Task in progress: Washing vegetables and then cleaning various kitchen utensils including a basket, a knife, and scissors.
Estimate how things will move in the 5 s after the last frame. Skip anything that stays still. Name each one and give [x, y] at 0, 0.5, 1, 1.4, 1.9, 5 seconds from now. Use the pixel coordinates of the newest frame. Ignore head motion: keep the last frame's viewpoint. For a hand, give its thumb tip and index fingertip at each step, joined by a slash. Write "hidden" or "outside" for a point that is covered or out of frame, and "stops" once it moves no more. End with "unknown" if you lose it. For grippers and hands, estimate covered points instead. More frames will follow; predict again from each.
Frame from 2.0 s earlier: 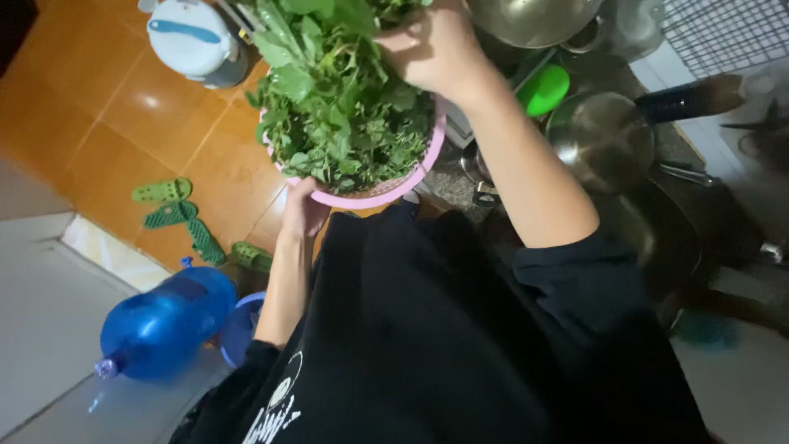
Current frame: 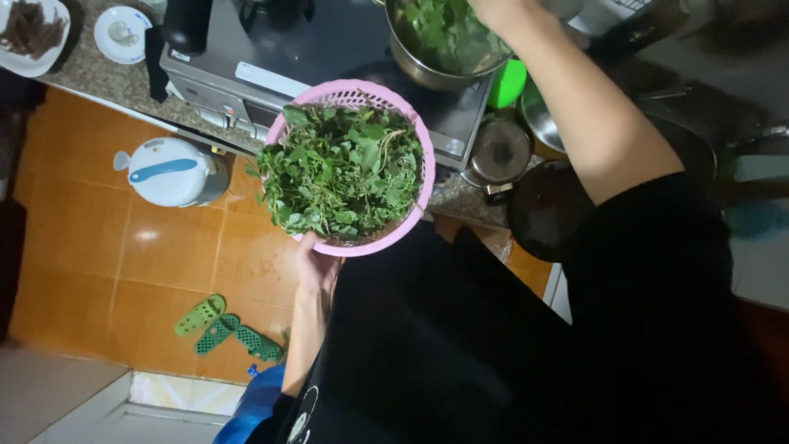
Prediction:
pink plastic colander basket: [349, 168] [347, 171] [350, 175] [349, 170] [344, 180] [351, 188]
bunch of leafy greens: hidden hidden hidden hidden [340, 165] [437, 56]
bunch of leafy greens: [341, 173] [338, 175] [342, 179] [323, 180] [328, 195] [342, 192]
left hand: [321, 236]/[329, 223] [321, 239]/[324, 223] [322, 242]/[327, 230] [318, 238]/[315, 229] [317, 243]/[304, 217] [316, 256]/[318, 248]

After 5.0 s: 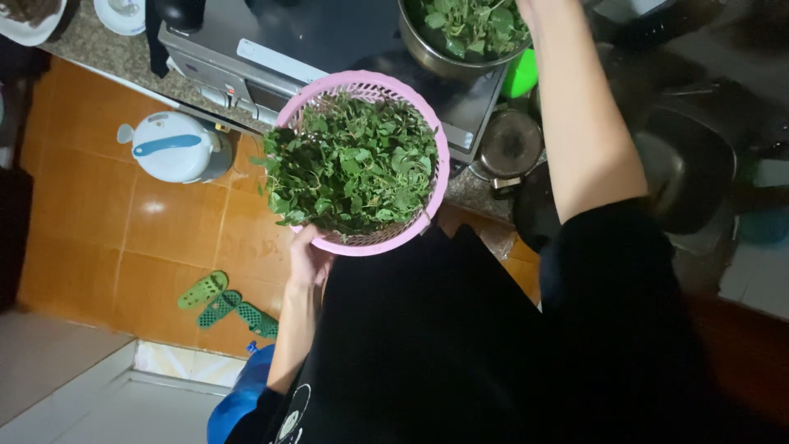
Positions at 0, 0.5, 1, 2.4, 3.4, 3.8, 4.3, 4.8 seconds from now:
pink plastic colander basket: [361, 163] [368, 166] [365, 163] [352, 145] [353, 157] [351, 168] [349, 166] [357, 164]
bunch of leafy greens: hidden hidden hidden [338, 118] [341, 149] [344, 167] [337, 165] [347, 145]
bunch of leafy greens: [351, 166] [358, 168] [357, 168] [327, 171] [336, 183] [341, 192] [347, 192] [357, 199]
left hand: [322, 231]/[324, 223] [326, 233]/[328, 233] [321, 228]/[322, 233] [305, 249]/[295, 213] [306, 233]/[281, 184] [302, 233]/[295, 198] [300, 230]/[298, 215] [307, 225]/[301, 194]

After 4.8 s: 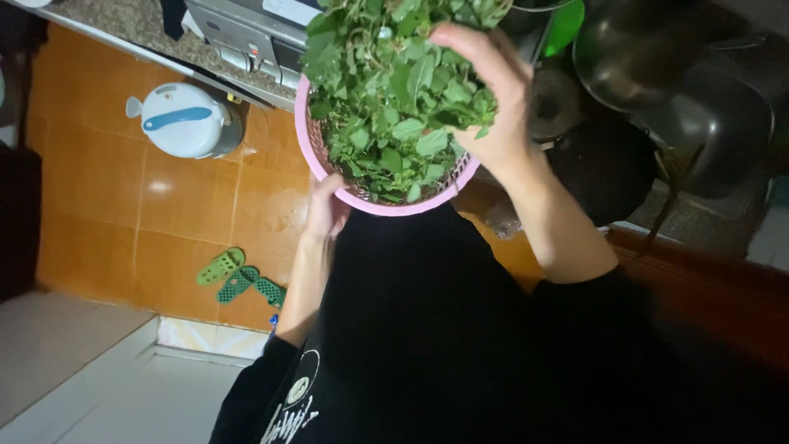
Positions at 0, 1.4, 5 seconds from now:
pink plastic colander basket: [392, 117] [372, 108] [389, 126]
bunch of leafy greens: [401, 68] hidden [482, 1]
bunch of leafy greens: hidden [362, 122] [384, 139]
bunch of leafy greens: [392, 154] [374, 139] [393, 155]
left hand: [343, 181]/[335, 150] [334, 184]/[338, 175] [345, 190]/[342, 174]

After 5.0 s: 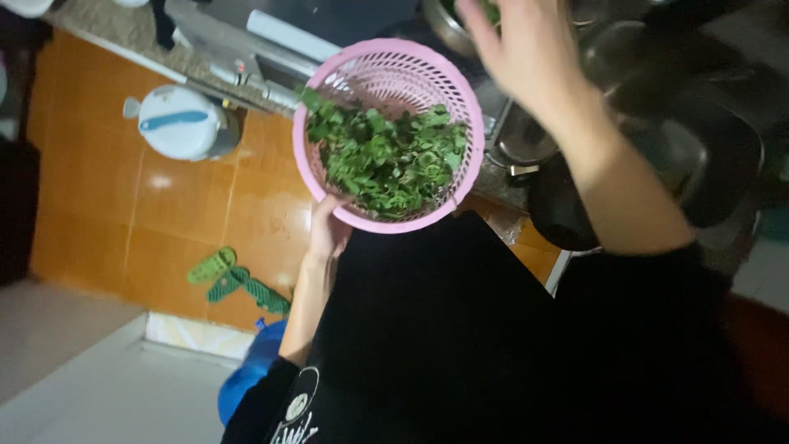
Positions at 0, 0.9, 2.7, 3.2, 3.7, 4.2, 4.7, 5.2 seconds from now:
pink plastic colander basket: [388, 136] [397, 150] [413, 159] [416, 162] [412, 155] [380, 136] [395, 146] [416, 152]
bunch of leafy greens: [382, 150] [375, 186] outside outside outside hidden hidden hidden
bunch of leafy greens: [392, 165] [392, 194] [425, 189] [425, 191] [423, 188] [376, 169] [383, 182] [404, 145]
left hand: [343, 200]/[340, 182] [341, 198]/[334, 161] [337, 182]/[348, 155] [340, 183]/[353, 159] [339, 184]/[348, 154] [335, 192]/[309, 139] [337, 193]/[323, 144] [350, 199]/[336, 142]

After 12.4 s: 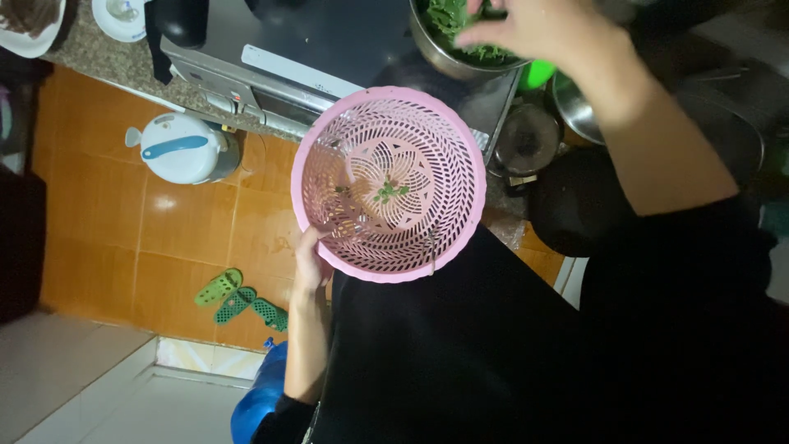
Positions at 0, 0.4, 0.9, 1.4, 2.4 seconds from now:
right hand: [459, 55]/[482, 19] [480, 54]/[505, 22] unknown

